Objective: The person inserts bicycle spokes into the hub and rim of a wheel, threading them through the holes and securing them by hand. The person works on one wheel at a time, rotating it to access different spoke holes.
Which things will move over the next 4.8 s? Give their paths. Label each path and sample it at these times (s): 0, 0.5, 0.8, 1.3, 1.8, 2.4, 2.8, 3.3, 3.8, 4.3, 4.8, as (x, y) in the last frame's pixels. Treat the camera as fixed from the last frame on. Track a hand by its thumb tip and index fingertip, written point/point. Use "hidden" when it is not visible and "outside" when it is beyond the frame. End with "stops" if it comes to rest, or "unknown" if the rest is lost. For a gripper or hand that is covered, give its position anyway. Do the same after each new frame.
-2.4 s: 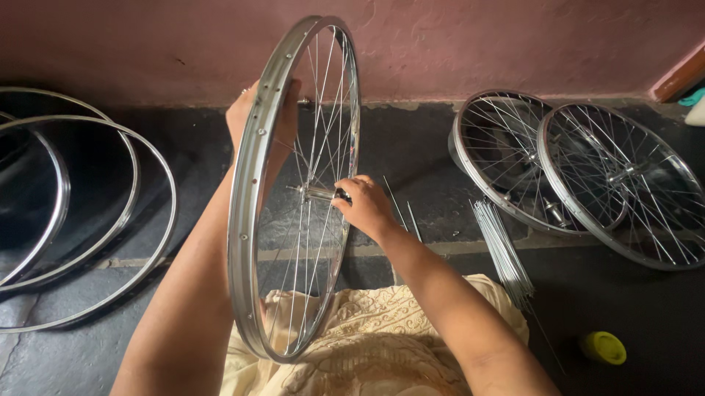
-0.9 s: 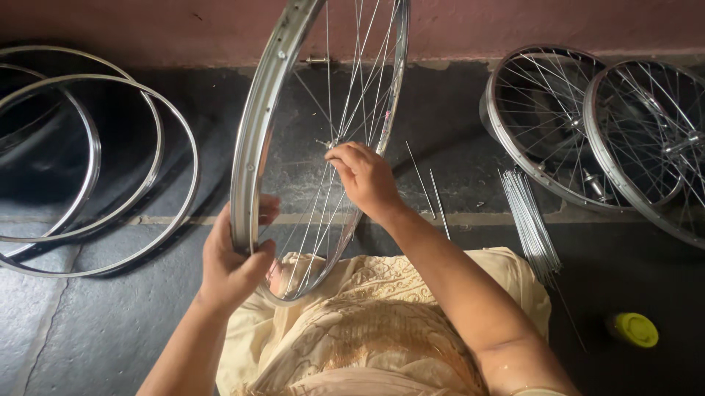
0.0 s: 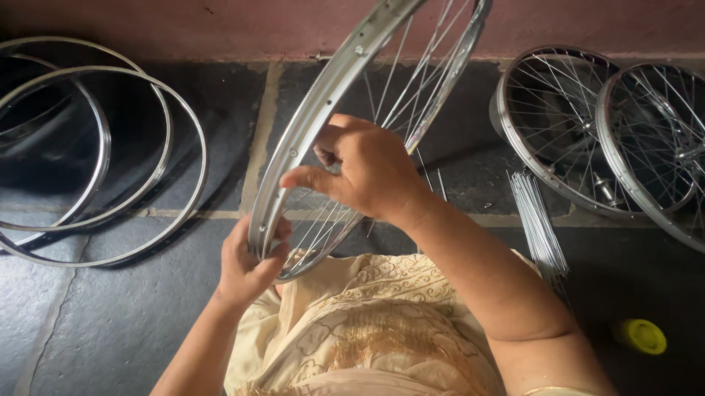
partly laced silver bicycle wheel: (369, 126) (376, 118) (341, 144) (339, 149) (319, 136) (325, 140) (342, 135) (383, 137) (388, 143) (390, 143) (392, 149)
left hand: (282, 246)/(280, 225) (302, 242)/(302, 228) (298, 249)/(301, 203) (292, 267)/(287, 247) (259, 216)/(256, 191) (273, 205)/(277, 194) (340, 184)/(340, 175) (440, 184)/(437, 170) (429, 198)/(438, 192) (426, 189)/(434, 188) (426, 195)/(434, 193)
right hand: (290, 188)/(328, 165) (322, 153)/(369, 161) (344, 189)/(335, 187) (336, 209)/(331, 178) (485, 217)/(487, 203) (479, 203)/(482, 208) (454, 203)/(456, 194) (400, 294)/(403, 282) (410, 310)/(415, 299) (437, 311)/(438, 304) (469, 219)/(470, 205)

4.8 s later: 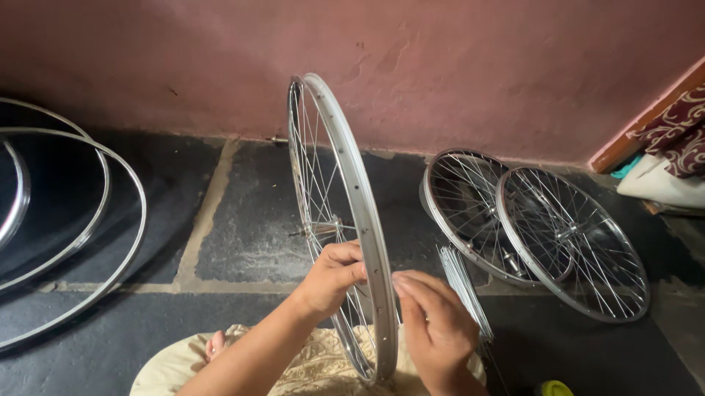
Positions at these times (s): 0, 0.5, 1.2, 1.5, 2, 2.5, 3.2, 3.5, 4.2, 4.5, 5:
partly laced silver bicycle wheel: (339, 228) (336, 227) (336, 227) (336, 227) (335, 225) (335, 223) (334, 225) (335, 218) (279, 209) (291, 213) (303, 213)
left hand: (368, 269)/(375, 267) (370, 270)/(377, 266) (378, 279)/(388, 283) (375, 285)/(385, 278) (376, 290)/(386, 292) (375, 287)/(385, 296) (373, 293)/(383, 294) (364, 274)/(381, 271) (252, 264)/(223, 223) (242, 286)/(221, 242) (228, 296)/(211, 258)
right hand: (404, 290)/(404, 278) (379, 279)/(383, 267) (393, 304)/(386, 284) (391, 307)/(385, 288) (394, 330)/(398, 317) (393, 346)/(418, 331) (392, 349)/(414, 331) (384, 339)/(399, 304) (249, 389)/(240, 351) (285, 365)/(269, 354) (382, 299)/(387, 297)

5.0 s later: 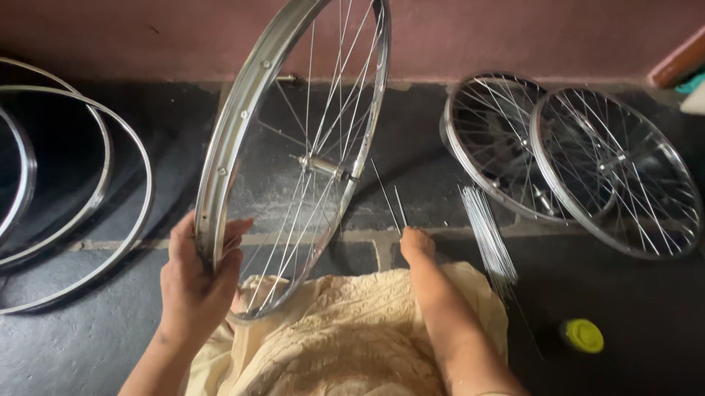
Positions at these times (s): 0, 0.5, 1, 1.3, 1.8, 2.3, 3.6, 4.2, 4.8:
partly laced silver bicycle wheel: (303, 156) (276, 151) (266, 154) (259, 152) (260, 151) (267, 151) (291, 146) (313, 155) (295, 161)
thin metal spoke: (386, 195) (386, 195) (375, 197) (381, 176) (360, 198) (371, 195) (296, 154) (259, 173) (237, 183)
left hand: (233, 249)/(207, 211) (189, 247)/(165, 199) (161, 252)/(137, 195) (156, 243)/(129, 184) (162, 241)/(140, 184) (165, 240)/(146, 183) (206, 241)/(191, 186) (236, 190)/(251, 186) (196, 180)/(198, 178)
right hand: (400, 239)/(405, 236) (391, 233)/(396, 232) (388, 233)/(390, 230) (402, 234)/(398, 226) (416, 237)/(414, 231) (430, 238)/(430, 231) (370, 176)/(367, 165) (332, 176)/(344, 154) (320, 183)/(341, 155)

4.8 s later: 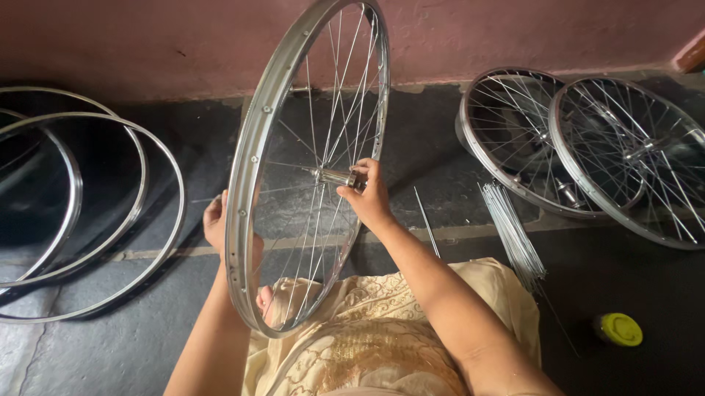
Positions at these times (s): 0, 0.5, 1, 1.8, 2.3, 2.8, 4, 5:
partly laced silver bicycle wheel: (314, 168) (326, 169) (319, 170) (326, 171) (328, 171) (320, 165) (294, 173) (365, 168)
thin metal spoke: (262, 191) (286, 193) hidden hidden hidden hidden hidden hidden
left hand: (222, 191)/(224, 190) (257, 208)/(247, 198) (241, 221)/(223, 204) (290, 218)/(297, 206) (277, 269)/(288, 264) (284, 292)/(281, 279) (254, 221)/(260, 207) (416, 208)/(411, 183)
right hand: (338, 188)/(358, 161) (345, 189)/(359, 169) (340, 188)/(356, 168) (347, 189)/(360, 168) (350, 190)/(364, 171) (358, 189)/(371, 164) (462, 210)/(466, 220) (422, 307)/(411, 315)

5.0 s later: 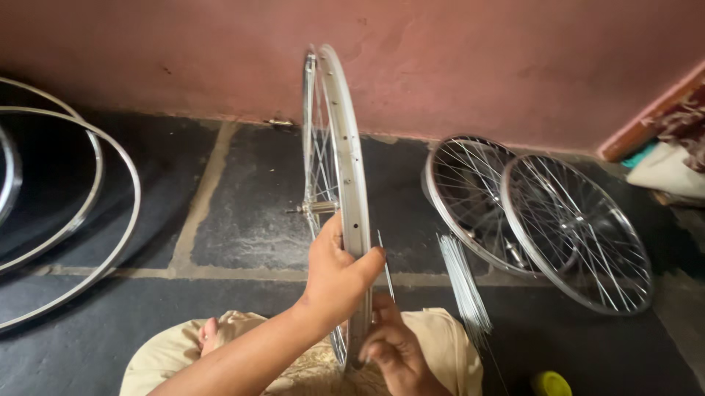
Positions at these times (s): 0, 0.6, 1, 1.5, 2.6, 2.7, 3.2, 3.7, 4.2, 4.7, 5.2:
partly laced silver bicycle wheel: (335, 207) (337, 207) (335, 210) (334, 209) (328, 210) (328, 209) (323, 211) stops
left hand: (378, 250)/(376, 226) (368, 256)/(374, 250) (366, 264)/(370, 269) (369, 262)/(374, 261) (369, 246)/(377, 243) (368, 245)/(376, 241) (367, 251)/(372, 249) (363, 258)/(382, 255) (365, 248)/(370, 243) (372, 248)/(379, 241) (360, 265)/(372, 255)
right hand: (374, 349)/(363, 357) (372, 353)/(366, 357) (371, 373)/(362, 372) (428, 294)/(427, 284) (379, 257)/(379, 248) (379, 256)/(378, 247) (377, 274)/(370, 255) (382, 282)/(372, 259) (380, 271)/(372, 252) (382, 262)/(378, 248) (380, 283)/(369, 259)

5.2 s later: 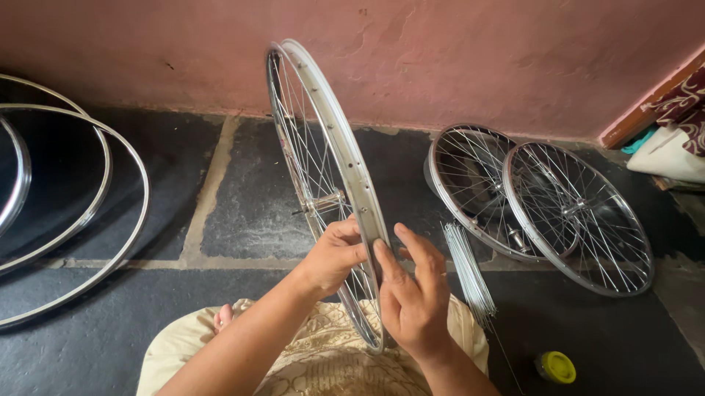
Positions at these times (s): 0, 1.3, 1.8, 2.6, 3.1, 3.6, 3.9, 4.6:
partly laced silver bicycle wheel: (329, 198) (336, 198) (337, 197) (341, 196) (345, 195) (347, 193) (305, 179) (296, 175)
left hand: (369, 252)/(381, 242) (377, 246)/(387, 255) (376, 251)/(384, 255) (376, 249)/(385, 259) (375, 256)/(385, 260) (370, 249)/(388, 247) (286, 172)/(264, 137) (253, 175)/(238, 133)
right hand: (390, 268)/(379, 244) (373, 329)/(409, 302) (372, 328)/(405, 301) (367, 329)/(403, 302) (363, 328)/(403, 300) (354, 324)/(383, 282) (279, 335)/(289, 274) (359, 279)/(358, 263)

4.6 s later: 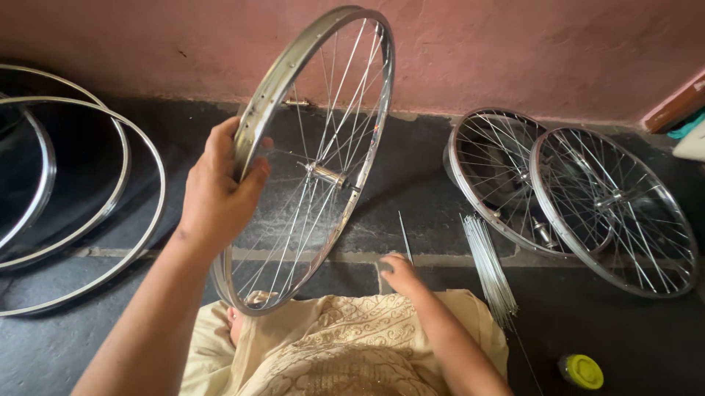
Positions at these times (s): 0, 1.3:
left hand: (264, 165)/(248, 122) (242, 221)/(231, 182)
right hand: (375, 268)/(375, 251) (325, 164)/(317, 139)

